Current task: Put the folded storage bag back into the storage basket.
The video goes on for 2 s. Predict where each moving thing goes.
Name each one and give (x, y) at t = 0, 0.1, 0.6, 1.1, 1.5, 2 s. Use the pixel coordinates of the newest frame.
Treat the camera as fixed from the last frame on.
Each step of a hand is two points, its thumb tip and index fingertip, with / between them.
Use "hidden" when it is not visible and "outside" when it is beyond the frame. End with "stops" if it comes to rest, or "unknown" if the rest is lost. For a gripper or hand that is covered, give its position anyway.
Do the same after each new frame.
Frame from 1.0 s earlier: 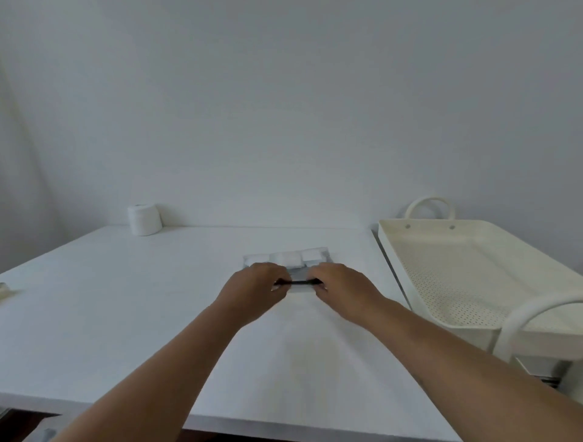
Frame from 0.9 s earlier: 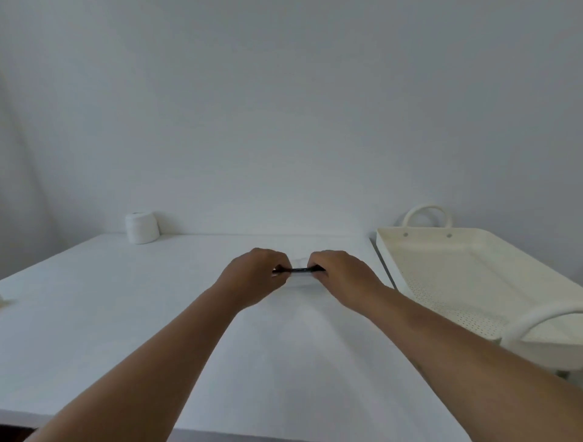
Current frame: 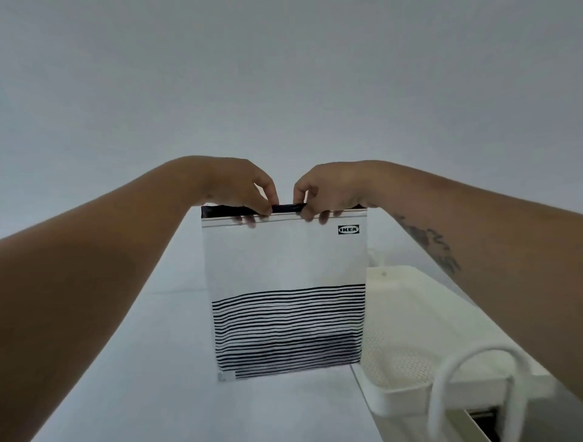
clear IKEA zip bag with black stripes: (287, 292) (307, 274) (409, 265) (394, 242) (401, 298) (401, 314)
left hand: (268, 211)/(273, 212) (291, 204)/(295, 205) (380, 195)/(384, 196) (385, 201)/(389, 203) (390, 286)/(392, 289) (413, 346)/(404, 347)
right hand: (302, 217)/(299, 215) (323, 210)/(321, 208) (410, 198)/(410, 198) (410, 206)/(408, 208) (416, 292)/(412, 292) (434, 347)/(425, 344)

